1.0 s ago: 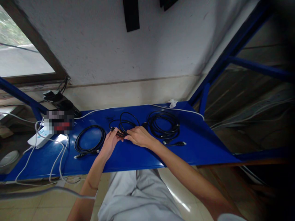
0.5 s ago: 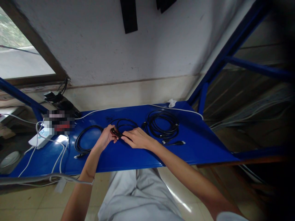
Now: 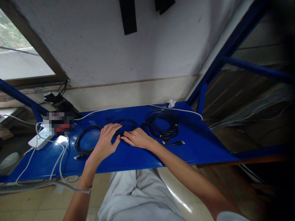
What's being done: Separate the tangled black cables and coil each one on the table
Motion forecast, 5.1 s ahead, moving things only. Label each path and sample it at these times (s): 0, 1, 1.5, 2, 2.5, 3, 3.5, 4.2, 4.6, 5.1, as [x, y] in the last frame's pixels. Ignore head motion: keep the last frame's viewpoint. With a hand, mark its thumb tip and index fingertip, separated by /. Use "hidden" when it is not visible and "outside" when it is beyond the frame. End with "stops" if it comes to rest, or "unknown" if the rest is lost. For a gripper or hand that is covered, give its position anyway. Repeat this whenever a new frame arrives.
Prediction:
black coiled cable: [124, 128] [125, 133] [124, 137] stops
left hand: [119, 136]/[122, 127] [119, 136]/[121, 135] [113, 145]/[124, 136] [112, 119]/[118, 114] [112, 119]/[116, 117] [114, 117]/[116, 116] [112, 116]/[114, 114] [111, 117]/[114, 116] [110, 116]/[111, 116] [110, 117]/[110, 118]
right hand: [122, 138]/[127, 136] [125, 143]/[133, 139] [122, 146]/[130, 143] [124, 147]/[126, 139] [123, 138]/[125, 135] [127, 131]/[125, 129] [125, 132]/[124, 127] stops

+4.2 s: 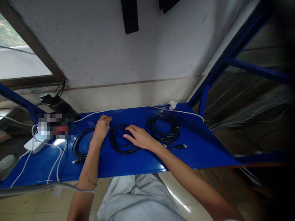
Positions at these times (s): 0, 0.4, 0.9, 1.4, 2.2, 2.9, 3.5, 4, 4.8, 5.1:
black coiled cable: [124, 139] [124, 139] [124, 139] [124, 139] [124, 139] [124, 139] [124, 139] [124, 139] [123, 134] [122, 131]
small black twist tie: hidden hidden hidden hidden [127, 125] [127, 125] [128, 125] [128, 126] [130, 124] [131, 137]
left hand: [110, 119]/[113, 117] [109, 118]/[110, 118] [109, 119]/[109, 120] [108, 116]/[109, 115] [129, 126]/[128, 124] [128, 124]/[126, 122] [127, 124]/[129, 123] [129, 162]/[129, 146] [129, 144]/[130, 141] [127, 139]/[128, 136]
right hand: [124, 136]/[125, 131] [124, 137]/[125, 131] [124, 137]/[125, 131] [122, 146]/[124, 132] [128, 128]/[127, 125] [127, 129]/[127, 126] [130, 126]/[129, 126] [130, 129]/[128, 127] [132, 128]/[130, 128] [135, 139]/[133, 138]

